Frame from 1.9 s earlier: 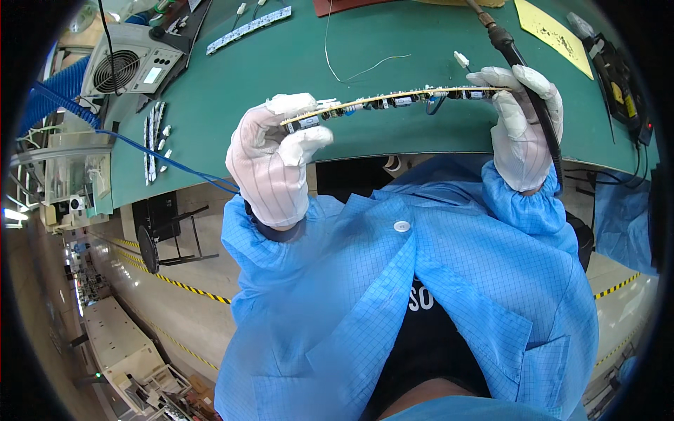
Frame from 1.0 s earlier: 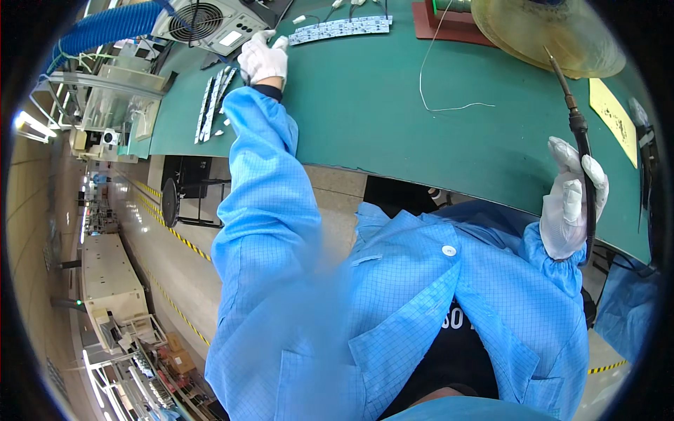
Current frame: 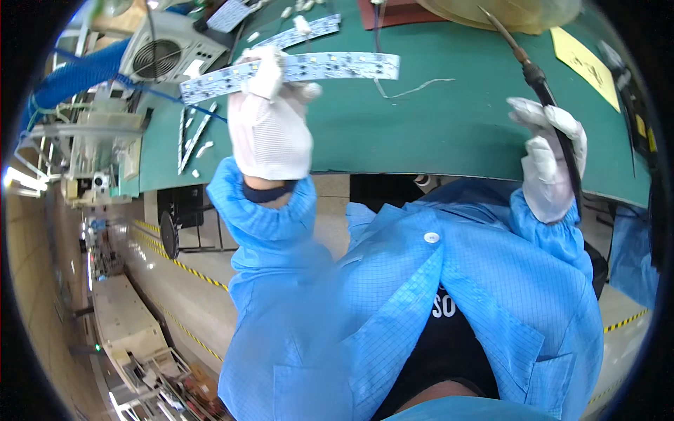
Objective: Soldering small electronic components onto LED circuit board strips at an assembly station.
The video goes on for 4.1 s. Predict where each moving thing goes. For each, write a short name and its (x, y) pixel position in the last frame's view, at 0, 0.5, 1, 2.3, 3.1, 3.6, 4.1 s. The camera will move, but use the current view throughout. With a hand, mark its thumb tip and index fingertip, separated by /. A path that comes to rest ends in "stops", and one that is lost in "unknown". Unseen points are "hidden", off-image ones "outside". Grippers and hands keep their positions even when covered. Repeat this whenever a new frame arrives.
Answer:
soldering iron: (539, 84) (558, 102) (535, 111) (559, 98) (553, 87) (561, 99) (548, 98)
LED circuit board strip: (290, 68) (459, 97) (438, 152) (441, 113) (437, 124) (433, 118) (431, 121)
left hand: (274, 62)/(274, 50) (345, 105)/(424, 61) (330, 76)/(386, 76) (388, 148)/(362, 89) (360, 147)/(338, 103) (332, 134)/(320, 101) (327, 133)/(326, 110)
right hand: (530, 144)/(544, 110) (518, 143)/(546, 113) (515, 172)/(526, 134) (527, 147)/(561, 115) (527, 145)/(558, 112) (541, 153)/(568, 105) (543, 143)/(552, 108)

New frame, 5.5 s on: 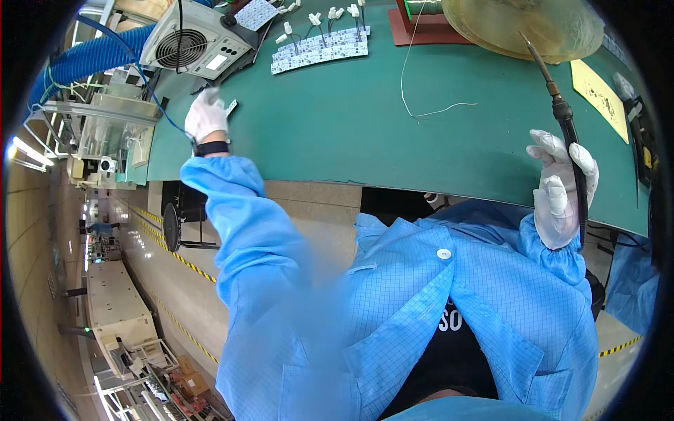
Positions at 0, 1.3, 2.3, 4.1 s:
soldering iron: (564, 118) (571, 135) stops
LED circuit board strip: (204, 105) (488, 136) (477, 151) (482, 132)
left hand: (222, 101)/(217, 92) (438, 119)/(432, 89) (502, 190)/(502, 120) (160, 283)/(151, 261)
right hand: (552, 185)/(574, 146) (534, 178)/(561, 155) (535, 180)/(569, 148) (544, 160)/(564, 123)

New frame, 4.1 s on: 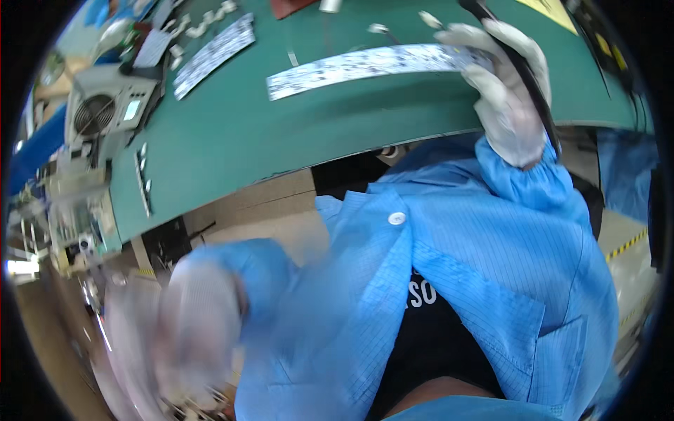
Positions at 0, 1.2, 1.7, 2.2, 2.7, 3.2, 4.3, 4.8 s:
soldering iron: (500, 37) (527, 72) (497, 25) (508, 16) (513, 32) (510, 32) (482, 18) (475, 18)
LED circuit board strip: (374, 61) (384, 57) (382, 74) (377, 90) (368, 89) (367, 89) (224, 62) (224, 62)
LED circuit board strip: (142, 183) (142, 183) (142, 183) (142, 183) (142, 183) (142, 183) (144, 165) (119, 151)
left hand: (137, 335)/(120, 318) (139, 397)/(132, 398) (311, 126)/(274, 73) (304, 142)/(265, 103) (273, 133)/(254, 98) (275, 131)/(257, 97) (144, 173)/(141, 177) (125, 138)/(123, 131)
right hand: (482, 73)/(491, 23) (478, 74)/(493, 29) (482, 83)/(499, 34) (502, 82)/(524, 35) (500, 93)/(524, 36) (497, 97)/(522, 40) (492, 89)/(503, 43) (487, 90)/(497, 43)

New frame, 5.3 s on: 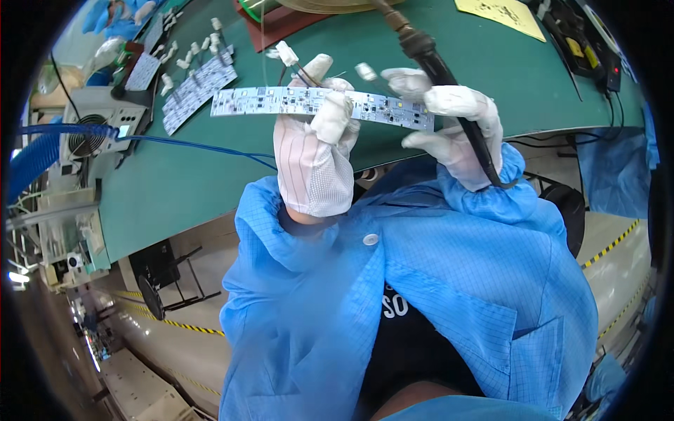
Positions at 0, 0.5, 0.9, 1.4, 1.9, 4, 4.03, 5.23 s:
soldering iron: (434, 65) (453, 54) (433, 72) (464, 60) (455, 52) (450, 56) (449, 55) (434, 53)
LED circuit board strip: (322, 103) (328, 122) (333, 156) (342, 119) (331, 126) (328, 127) stops
left hand: (327, 91)/(312, 66) (318, 117)/(324, 71) (352, 81)/(366, 77) (310, 141)/(297, 115) (281, 168)/(244, 135) (246, 169)/(226, 137) (247, 169)/(227, 137) (247, 166)/(258, 142)
right hand: (415, 151)/(422, 99) (432, 124)/(452, 74) (422, 138)/(433, 100) (436, 120)/(464, 81) (433, 113)/(454, 74) (436, 124)/(453, 71) (436, 124)/(453, 71) (442, 89)/(435, 61)

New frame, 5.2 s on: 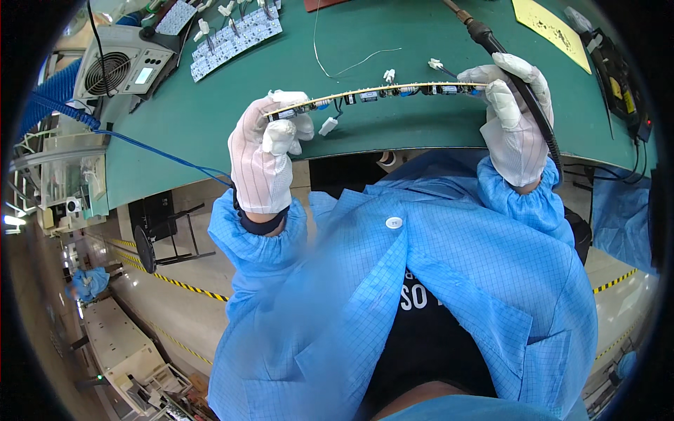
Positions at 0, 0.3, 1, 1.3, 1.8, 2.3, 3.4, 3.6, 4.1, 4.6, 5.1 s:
soldering iron: (495, 51) (497, 47) (503, 46) (488, 42) (482, 43) (471, 46) (475, 45) (470, 40) (471, 41) (473, 43) (465, 37)
LED circuit board strip: (234, 37) (234, 37) (234, 37) outside outside stops
LED circuit board strip: (232, 31) (232, 31) (232, 31) outside outside stops
LED circuit board strip: (236, 43) (236, 43) (236, 43) outside outside stops
LED circuit board strip: (238, 51) (238, 51) (238, 51) outside outside stops
LED circuit board strip: (375, 94) (372, 94) (239, 50) outside outside stops
large LED circuit board panel: (176, 17) (176, 17) (176, 17) (176, 17) (176, 17) (169, 18) (201, 7) (216, 70) stops
left hand: (282, 118)/(293, 99) (266, 115)/(283, 95) (227, 77)/(202, 48) (242, 18)/outside outside (182, 19)/(174, 17) (176, 31)/(185, 17) (211, 164)/(211, 85) (130, 108)/(123, 99) (139, 89)/(137, 89) (102, 137)/(102, 142)
right hand: (496, 86)/(493, 58) (492, 100)/(503, 58) (504, 107)/(512, 69) (500, 107)/(506, 74) (500, 100)/(508, 76) (491, 101)/(497, 74) (496, 97)/(500, 74) (495, 94)/(498, 68) (493, 93)/(497, 62) (492, 89)/(496, 67) (491, 89)/(491, 63)

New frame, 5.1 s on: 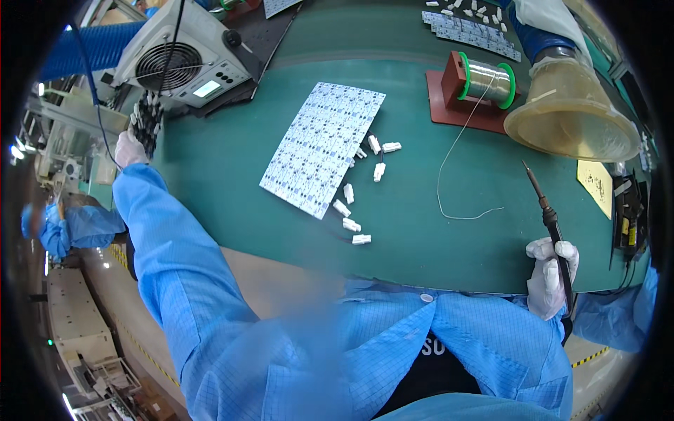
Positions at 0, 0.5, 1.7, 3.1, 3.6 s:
soldering iron: (551, 221) (551, 228) (623, 191) hidden hidden
large LED circuit board panel: (323, 147) (323, 147) (295, 197) (363, 198) (363, 198)
large LED circuit board panel: (145, 124) (192, 183) (192, 183) (228, 168) (214, 177)
left hand: (131, 132)/(130, 136) (202, 215)/(182, 195) (293, 231)/(271, 206) (234, 210)/(205, 204) (168, 120)/(185, 109)
right hand: (552, 269)/(557, 246) (559, 273)/(556, 246) (621, 212)/(627, 195) (255, 120)/(260, 110) (194, 131)/(214, 111)

